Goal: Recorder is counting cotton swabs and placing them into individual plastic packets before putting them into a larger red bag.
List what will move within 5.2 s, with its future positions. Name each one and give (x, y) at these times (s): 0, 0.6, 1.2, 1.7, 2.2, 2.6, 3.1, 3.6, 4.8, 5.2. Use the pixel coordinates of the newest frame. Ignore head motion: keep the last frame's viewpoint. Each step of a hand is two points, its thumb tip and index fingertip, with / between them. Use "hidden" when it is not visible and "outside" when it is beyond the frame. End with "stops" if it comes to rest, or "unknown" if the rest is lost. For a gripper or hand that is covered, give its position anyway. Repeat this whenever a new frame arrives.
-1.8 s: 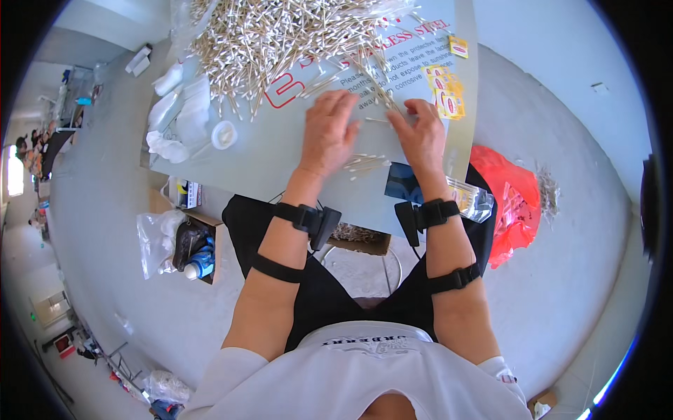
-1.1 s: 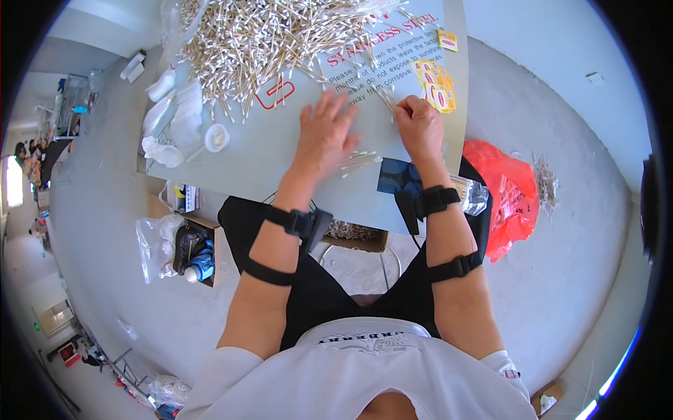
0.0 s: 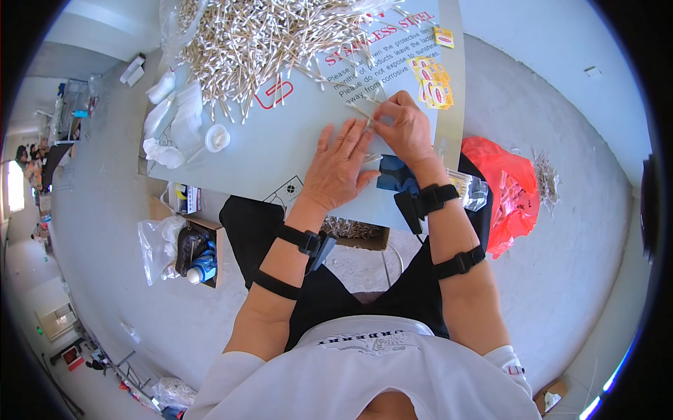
bunch of cotton swabs: (370, 159) (371, 156) (369, 153) (363, 154) (356, 153) (356, 153) (371, 158) (360, 155) stops
single cotton swab: hidden hidden hidden hidden hidden hidden hidden hidden (344, 168) (334, 120)
few loose cotton swabs: (363, 108) (373, 106) (377, 134) hidden hidden hidden hidden hidden hidden hidden
single cotton swab: hidden hidden hidden (343, 84) (357, 79) (363, 95) hidden hidden hidden hidden
left hand: (374, 172)/(373, 132) (374, 165)/(371, 124) (374, 162)/(360, 122) (372, 164)/(355, 131) (356, 138)/(343, 104) (333, 79)/(322, 51) (379, 182)/(365, 137) (334, 168)/(332, 142) (328, 164)/(327, 161) (312, 125)/(312, 124)
right hand: (375, 122)/(378, 118) (387, 112)/(388, 106) (388, 114)/(395, 114) (348, 82)/(352, 74) (377, 93)/(379, 93) (384, 104)/(382, 101) (383, 138)/(379, 135) (378, 165)/(376, 146) (378, 152)/(381, 137) (383, 152)/(382, 140)

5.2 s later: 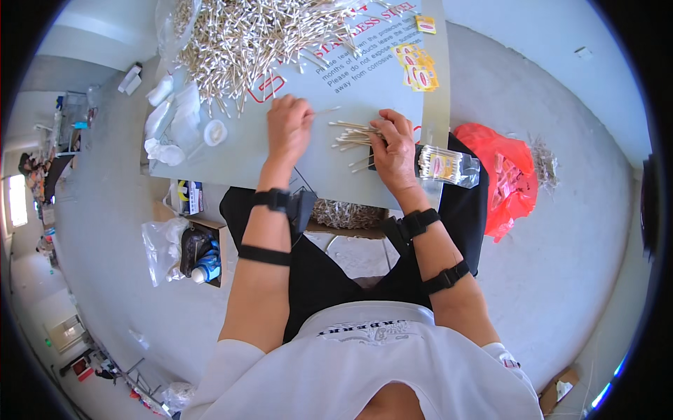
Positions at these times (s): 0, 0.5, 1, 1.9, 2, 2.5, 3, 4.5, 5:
bunch of cotton swabs: (354, 136) (377, 151) (370, 141) (360, 143) (361, 145) (364, 144) (374, 143) (372, 147) (378, 145)
left hand: (305, 117)/(305, 115) (377, 183)/(366, 138) (359, 167)/(342, 124) (363, 173)/(333, 125) (362, 174)/(333, 124) (366, 173)/(350, 130) (365, 144)/(357, 132) (345, 128)/(339, 110) (366, 127)/(353, 99)
right hand: (374, 137)/(373, 126) (398, 151)/(399, 133) (397, 151)/(398, 137) (382, 153)/(382, 146) (385, 156)/(385, 150) (383, 151)/(381, 149) (390, 148)/(390, 140) (406, 138)/(408, 120) (402, 129)/(400, 114)

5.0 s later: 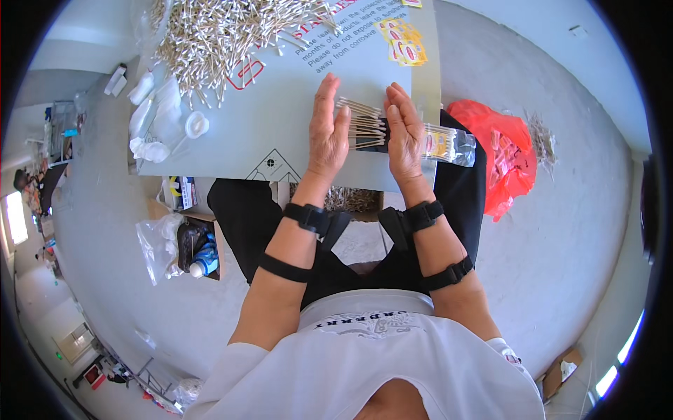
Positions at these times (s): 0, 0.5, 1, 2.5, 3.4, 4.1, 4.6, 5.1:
left hand: (351, 106)/(336, 78) (371, 168)/(362, 119) (362, 142)/(345, 100) (357, 141)/(346, 95) (339, 104)/(331, 81) (374, 159)/(365, 113) unknown
right hand: (391, 106)/(388, 91) (383, 135)/(384, 133) (390, 119)/(389, 108) (379, 141)/(381, 105) (395, 112)/(397, 90) (385, 146)/(386, 122) (388, 142)/(389, 140) (390, 142)/(392, 140)

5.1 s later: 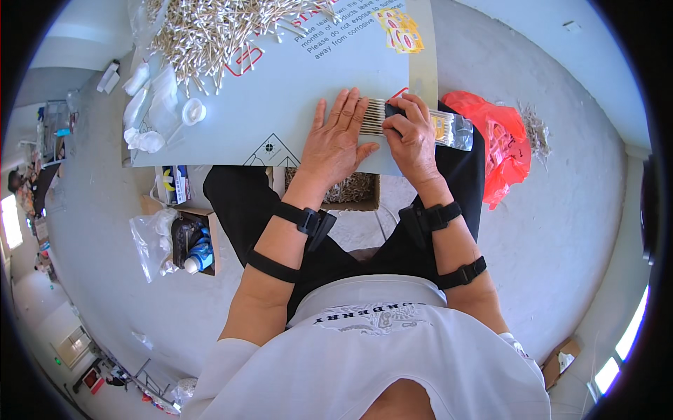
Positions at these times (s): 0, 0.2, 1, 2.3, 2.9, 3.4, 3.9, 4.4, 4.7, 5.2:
right hand: (388, 128)/(390, 125) (389, 129)/(389, 125) (389, 133)/(387, 116) (385, 138)/(389, 112) (388, 139)/(389, 132) (388, 139)/(387, 130) (387, 138)/(387, 130) (387, 140)/(386, 128) (386, 140)/(387, 122) (387, 140)/(388, 120)

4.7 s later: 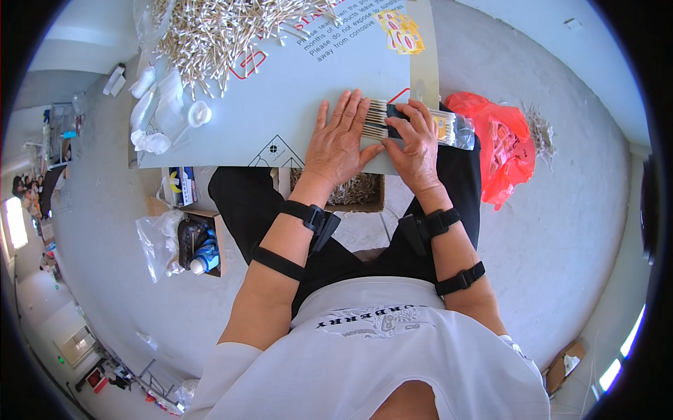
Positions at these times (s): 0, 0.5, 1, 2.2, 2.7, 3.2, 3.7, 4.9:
bunch of cotton swabs: (374, 119) (375, 119) (374, 118) (376, 125) (373, 122) (376, 119) (408, 122) (404, 121)
clear swab packet with yellow label: (453, 130) (453, 130) (453, 130) (453, 130) (453, 130) (424, 124) hidden (420, 124)
right hand: (389, 141)/(389, 123) (390, 141)/(390, 121) (388, 141)/(389, 117) (376, 73)/(376, 73) (388, 143)/(380, 109) (428, 122)/(434, 96) unknown

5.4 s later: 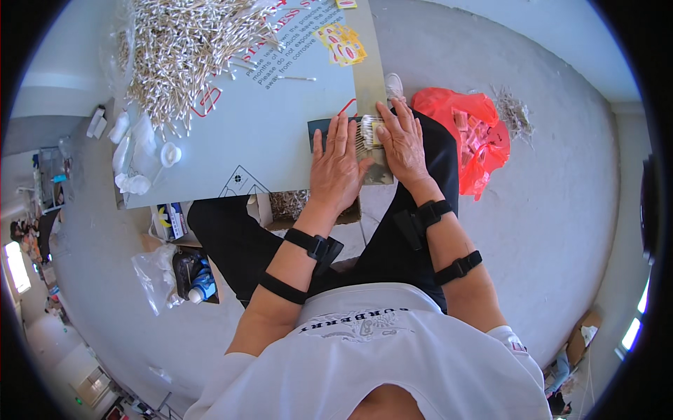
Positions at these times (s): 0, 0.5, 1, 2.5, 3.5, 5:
clear swab packet with yellow label: (378, 131) (383, 132) (382, 131) (383, 132) (400, 129) (400, 131)
left hand: (368, 158)/(350, 121) (341, 122)/(327, 99) (352, 99)/(353, 82) (345, 114)/(355, 114) (396, 164)/(380, 119) (378, 150)/(367, 116)

